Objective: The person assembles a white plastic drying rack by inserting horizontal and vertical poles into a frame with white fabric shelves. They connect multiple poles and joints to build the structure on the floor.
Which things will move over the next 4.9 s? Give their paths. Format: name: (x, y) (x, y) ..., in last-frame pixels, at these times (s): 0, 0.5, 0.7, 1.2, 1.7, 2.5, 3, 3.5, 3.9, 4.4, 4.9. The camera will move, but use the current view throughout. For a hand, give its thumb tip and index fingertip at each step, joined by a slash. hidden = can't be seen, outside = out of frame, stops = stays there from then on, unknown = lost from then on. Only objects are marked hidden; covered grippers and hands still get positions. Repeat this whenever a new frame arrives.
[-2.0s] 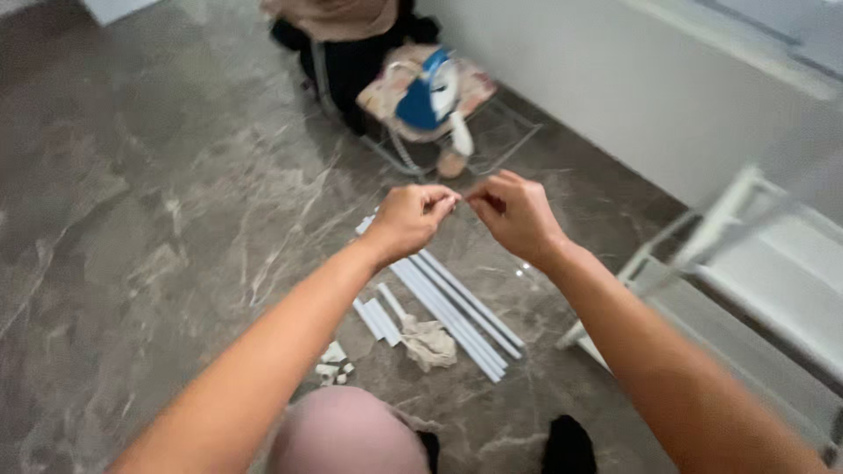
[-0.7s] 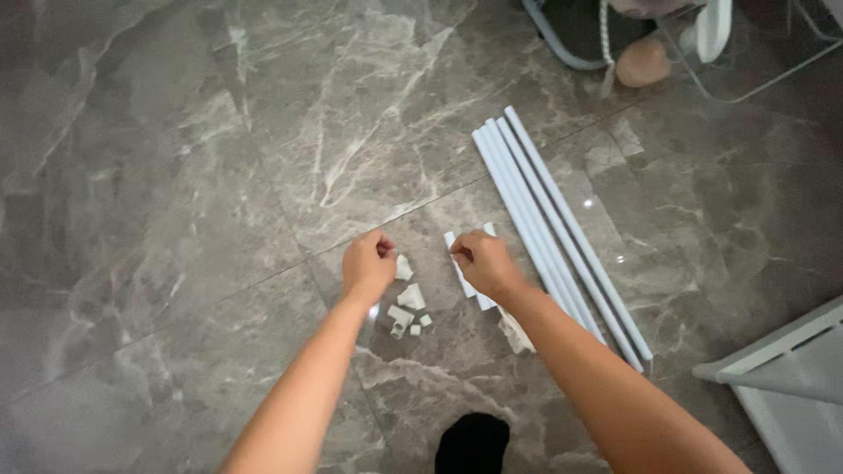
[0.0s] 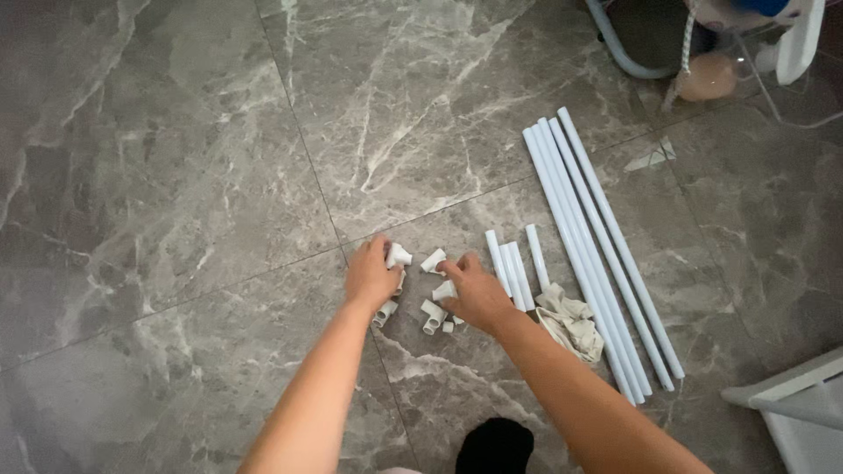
white plastic pipe connector: (433, 261) (433, 261) (430, 261) (436, 264) (456, 248) (648, 282) (779, 260) hidden hidden hidden hidden
white plastic pipe connector: (445, 290) (444, 283) (444, 282) (445, 280) (468, 269) (668, 302) (716, 319) stops
white plastic pipe connector: (399, 255) (398, 251) (395, 255) (391, 262) (426, 243) (654, 270) (666, 290) stops
white plastic pipe connector: (399, 280) (392, 295) (393, 292) (390, 282) (421, 263) (551, 289) (642, 306) stops
left hand: (399, 268)/(388, 245) (393, 263)/(394, 233) (392, 265)/(394, 241) (387, 293)/(393, 251) (419, 277)/(429, 235) (625, 279)/(651, 256) (799, 279)/(789, 271) unknown
right hand: (446, 305)/(443, 270) (446, 296)/(430, 251) (443, 295)/(424, 257) (450, 291)/(435, 253) (469, 277)/(466, 234) (650, 309)/(678, 272) (831, 284)/outside unknown

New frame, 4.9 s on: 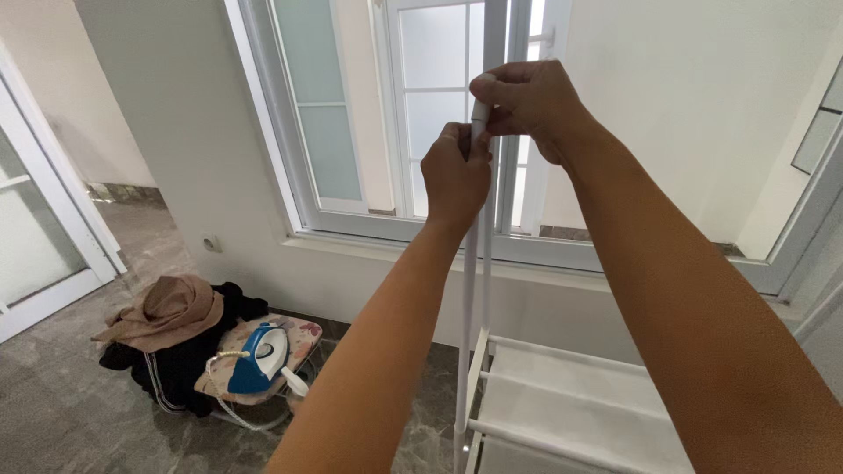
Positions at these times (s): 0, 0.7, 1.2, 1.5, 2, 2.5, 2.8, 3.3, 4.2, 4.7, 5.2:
white plastic pipe connector: (482, 100) (482, 111) (502, 111) stops
white plastic pipe connector: outside outside outside outside outside (395, 462) (363, 398) (408, 263) (538, 81) (520, 75) (516, 78)
left hand: (484, 132)/(481, 138) (489, 136)/(486, 144) (460, 189)/(457, 174) (400, 315)/(403, 315) outside (369, 472)/(371, 469) (366, 399)/(370, 394) (398, 266)/(409, 266) (506, 93)/(499, 95) (473, 97)/(491, 92) (495, 94)/(502, 73)
right hand: (478, 85)/(480, 84) (474, 105)/(475, 97) (475, 137)/(493, 103) (394, 312)/(394, 308) (403, 473)/(402, 469) (411, 473)/(409, 463) (372, 400)/(374, 393) (434, 256)/(415, 246) (543, 75)/(538, 67) (529, 64)/(514, 63) (525, 70)/(509, 68)

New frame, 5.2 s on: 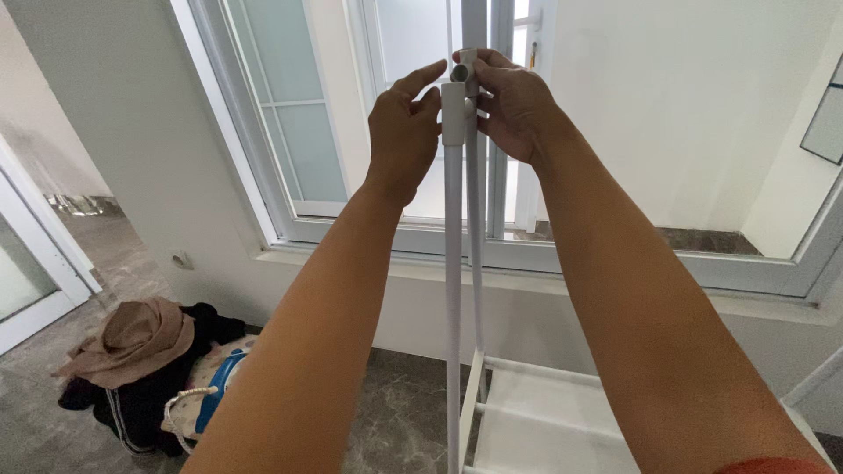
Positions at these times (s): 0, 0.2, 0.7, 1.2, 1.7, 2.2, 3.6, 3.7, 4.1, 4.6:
white plastic pipe connector: (464, 71) (465, 69) (467, 85) (465, 103) stops
white plastic pipe connector: outside outside outside outside outside outside (293, 380) (279, 353) (211, 135) outside
white plastic pipe connector: outside outside outside outside outside outside (273, 389) (249, 363) (126, 113) outside
left hand: (437, 93)/(445, 65) (456, 84)/(457, 57) (463, 95)/(471, 80) (427, 137)/(438, 116) (343, 398)/(347, 389) outside (281, 390)/(296, 383) (256, 364)/(274, 360) (140, 133)/(174, 143) outside
right hand: (474, 61)/(456, 59) (473, 61)/(460, 57) (473, 75)/(456, 58) (482, 93)/(472, 72) (334, 401)/(329, 394) outside (302, 388)/(298, 373) (285, 370)/(291, 346) (234, 160)/(244, 160) outside

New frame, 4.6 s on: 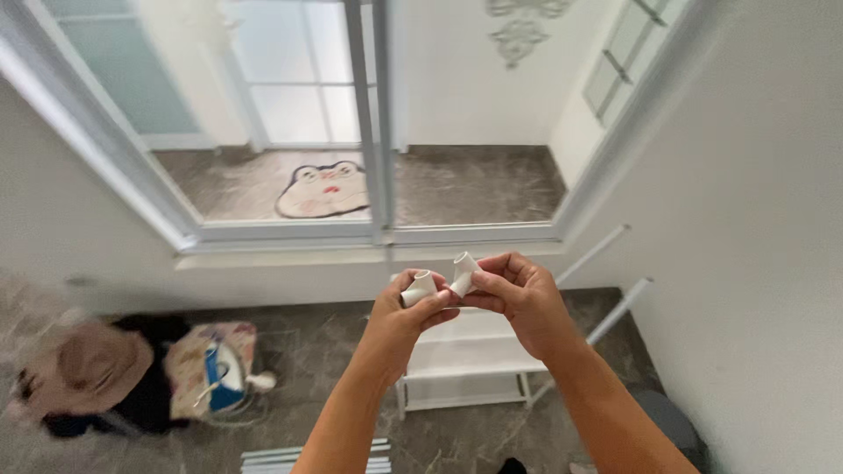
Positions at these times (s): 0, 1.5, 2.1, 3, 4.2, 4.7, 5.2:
white plastic pipe connector: (464, 273) (692, 262) (676, 270) (665, 274) stops
white plastic pipe connector: (419, 287) (640, 240) (631, 274) (629, 278) (636, 234) (635, 236) (635, 229)
left hand: (444, 290)/(442, 281) (664, 243)/(655, 243) (650, 275)/(640, 275) (632, 265)/(643, 274) (634, 235)/(629, 229) (618, 249)/(617, 242) (623, 243)/(622, 238)
right hand: (482, 271)/(477, 269) (692, 269)/(698, 261) (676, 273)/(685, 275) (663, 279)/(674, 278) (646, 223)/(639, 225) (639, 231)/(642, 228) (632, 225)/(642, 223)

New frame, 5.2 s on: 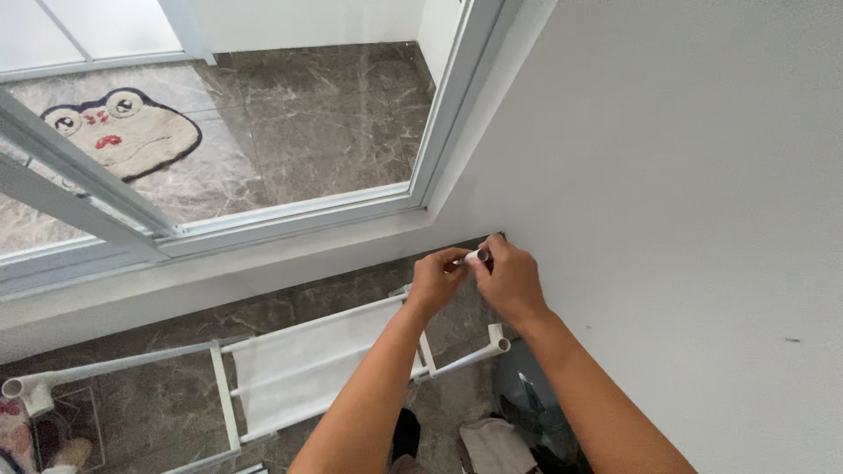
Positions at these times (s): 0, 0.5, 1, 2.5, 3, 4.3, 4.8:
left hand: (469, 266)/(470, 255) (468, 267)/(468, 257) (464, 269)/(457, 249) outside outside outside outside
right hand: (469, 257)/(483, 251) (467, 258)/(483, 250) (463, 263)/(477, 255) outside outside outside outside

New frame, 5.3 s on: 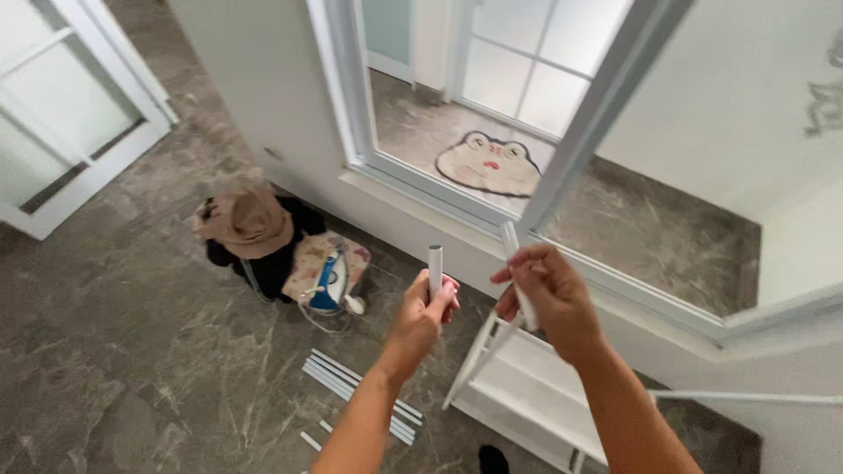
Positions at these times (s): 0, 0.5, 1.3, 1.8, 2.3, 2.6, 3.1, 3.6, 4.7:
white plastic pipe connector: hidden (505, 303) (499, 318) (507, 321) (507, 321) (507, 321) (507, 321) (507, 321) hidden
short white tube: (519, 274) (558, 265) (525, 283) (525, 285) (528, 282) (525, 281) (521, 278) (522, 278) (520, 270)
short white tube: (435, 279) (476, 290) (476, 303) (501, 236) (513, 225) (511, 223) (516, 226) (523, 226) (494, 288)
left hand: (451, 287)/(453, 291) (505, 302)/(492, 300) (506, 317)/(496, 308) (519, 257)/(506, 246) (531, 246)/(523, 241) (528, 243)/(522, 238) (533, 248)/(528, 243) (533, 249)/(529, 242) (507, 289)/(504, 290)
right hand: (520, 268)/(510, 258) (553, 265)/(538, 266) (518, 277)/(512, 288) (519, 287)/(517, 288) (521, 285)/(519, 289) (518, 285)/(516, 288) (514, 282)/(509, 282) (515, 281)/(508, 284) (534, 240)/(524, 237)

